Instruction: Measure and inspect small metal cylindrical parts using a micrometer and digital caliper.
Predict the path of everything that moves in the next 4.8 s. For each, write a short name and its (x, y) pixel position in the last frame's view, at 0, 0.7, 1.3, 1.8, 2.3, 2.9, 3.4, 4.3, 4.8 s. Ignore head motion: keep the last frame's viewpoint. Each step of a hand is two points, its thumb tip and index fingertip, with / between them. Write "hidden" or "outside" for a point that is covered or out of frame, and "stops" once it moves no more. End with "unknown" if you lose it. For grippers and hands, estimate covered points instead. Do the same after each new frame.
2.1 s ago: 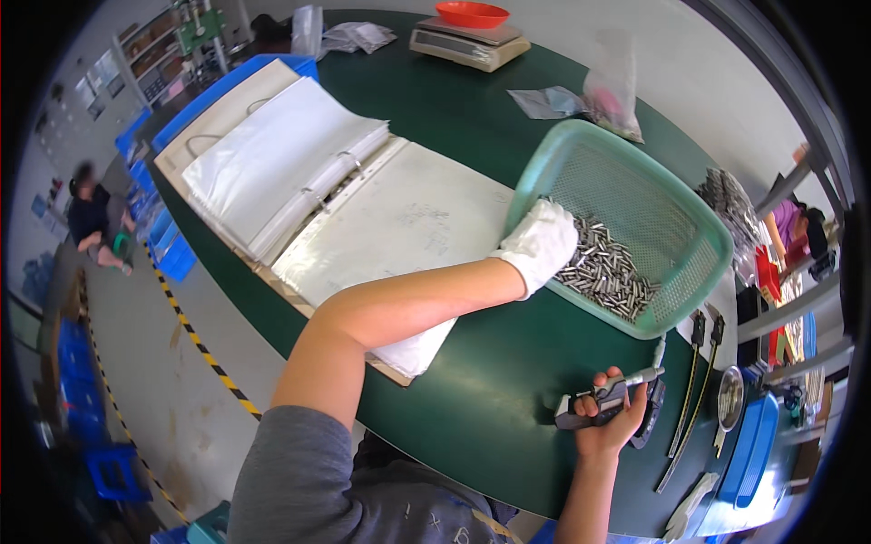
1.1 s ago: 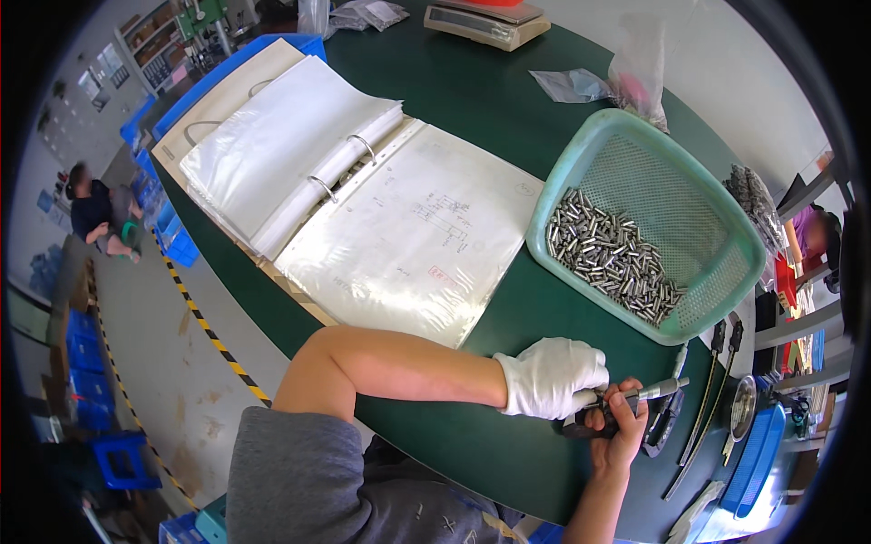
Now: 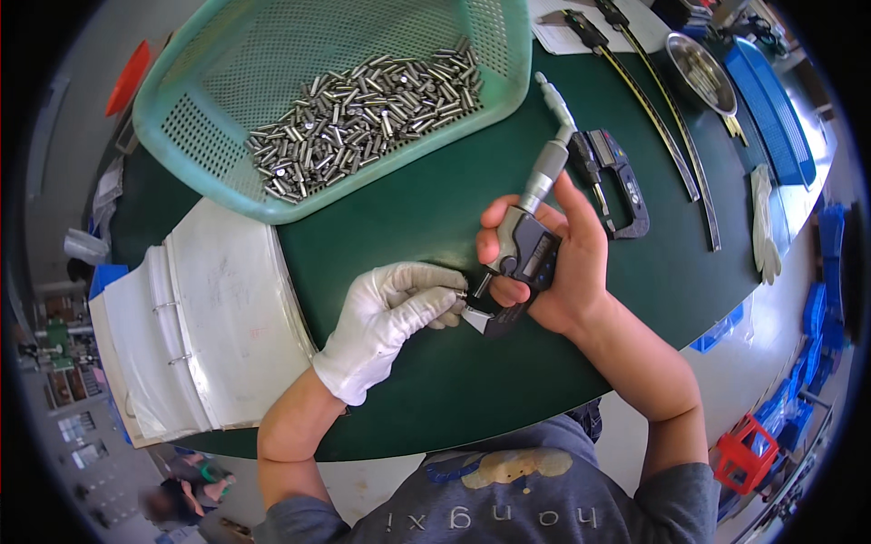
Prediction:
small steel pin: (461, 292) (462, 311) (452, 304) (463, 314) (464, 316) stops
left hand: (449, 297)/(456, 284) (451, 320)/(454, 308) (441, 308)/(450, 297) (453, 321)/(450, 309) (452, 320)/(454, 308) stops
right hand: (571, 168)/(493, 217) (552, 167)/(475, 232) stops

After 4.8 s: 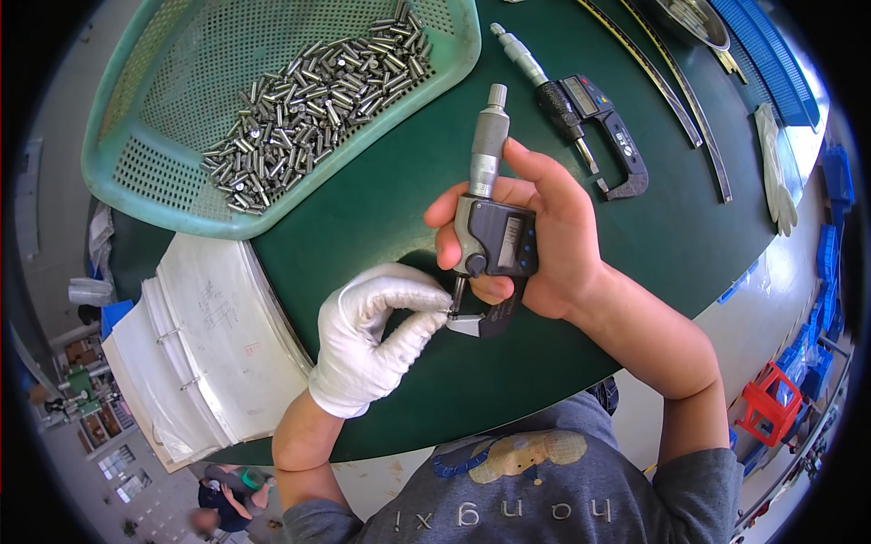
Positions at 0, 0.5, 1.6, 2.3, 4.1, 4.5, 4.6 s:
grey digital micrometer: (493, 237) (485, 241) (492, 242) (534, 210) (489, 221) stops
small steel pin: (450, 313) (430, 305) (431, 306) hidden hidden hidden hidden
left hand: (438, 315)/(439, 306) (420, 305)/(427, 287) (432, 307)/(437, 295) (476, 283)/(475, 278) (269, 142)/(260, 136) (265, 159)/(256, 157) (295, 211)/(288, 204)
right hand: (518, 136)/(439, 223) (521, 139)/(436, 225) (518, 142)/(447, 222) (555, 126)/(497, 185) (515, 145)/(451, 192) (507, 148)/(444, 199) (507, 150)/(444, 201)

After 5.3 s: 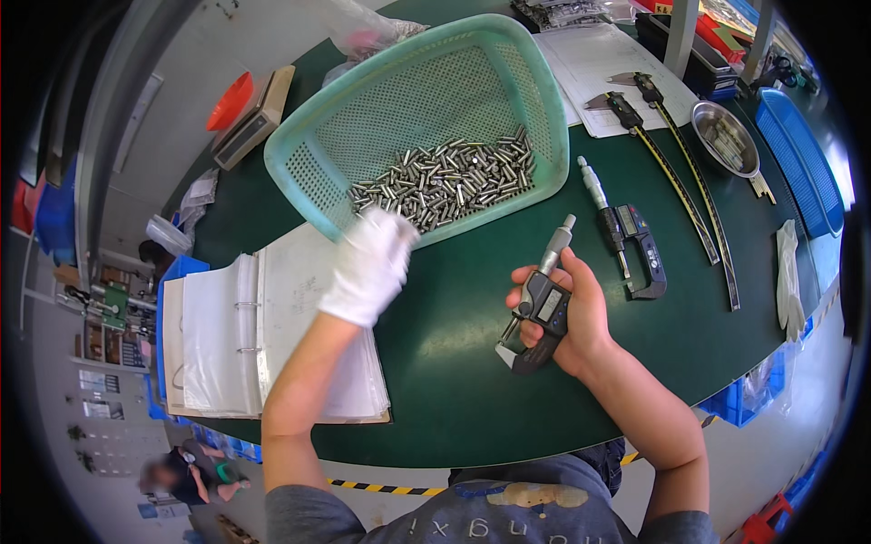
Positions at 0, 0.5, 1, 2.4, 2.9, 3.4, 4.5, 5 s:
small steel pin: (461, 285) (486, 297) (496, 339) (493, 344) hidden hidden hidden hidden
left hand: (410, 235)/(403, 232) (477, 295)/(477, 288) (489, 338)/(489, 332) (492, 344)/(494, 334) (426, 240)/(424, 234) (398, 177)/(406, 171) (484, 247)/(490, 230) (471, 155)/(471, 144)

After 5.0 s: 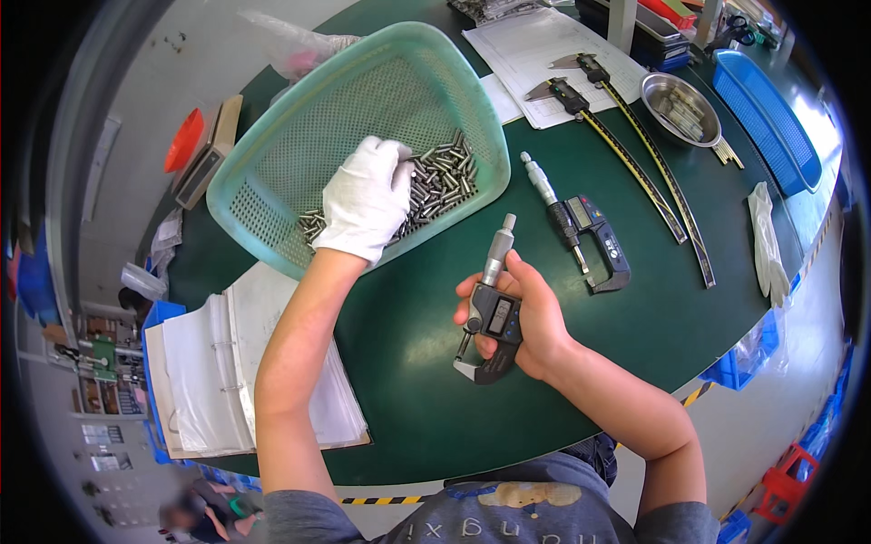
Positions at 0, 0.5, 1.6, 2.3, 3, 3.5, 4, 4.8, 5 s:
grey digital micrometer: (493, 313) (490, 313) (515, 293) (512, 295) (491, 314) (491, 318) (491, 315) (490, 304) (486, 304)
left hand: (409, 170)/(408, 159) (408, 172)/(401, 167) (451, 323)/(448, 320) (455, 339)/(456, 329) (440, 337)/(434, 326) (445, 343)/(443, 328) (448, 339)/(445, 330) (396, 162)/(395, 148) (401, 173)/(389, 158)
right hand: (514, 250)/(465, 293) (511, 251)/(462, 293) (542, 239)/(490, 266) (537, 229)/(488, 277) (461, 339)/(463, 311) (457, 345)/(464, 311) (456, 342)/(463, 311) (459, 318)/(467, 293) (455, 317)/(464, 298)

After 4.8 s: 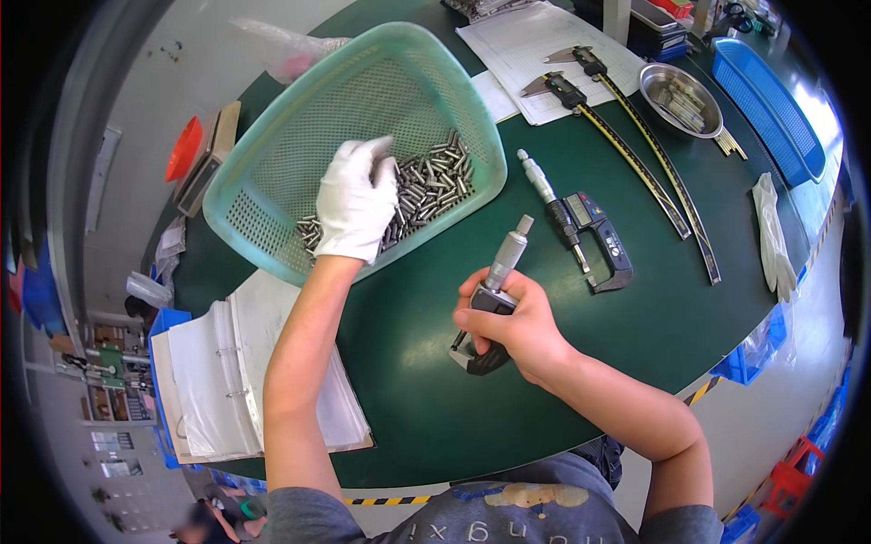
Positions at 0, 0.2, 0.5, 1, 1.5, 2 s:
grey digital micrometer: (491, 305) (487, 305) (489, 304) (492, 297) (516, 290) (514, 298)
left hand: (393, 163)/(391, 149) (399, 174)/(386, 159) (402, 167)/(393, 157) (423, 241)/(422, 230) (452, 326)/(452, 320) (459, 340)/(462, 336)
right hand: (460, 319)/(468, 294) (456, 318)/(465, 299) (455, 316)/(464, 295) (490, 279)/(469, 284) (548, 230)/(491, 266) (540, 235)/(486, 275)

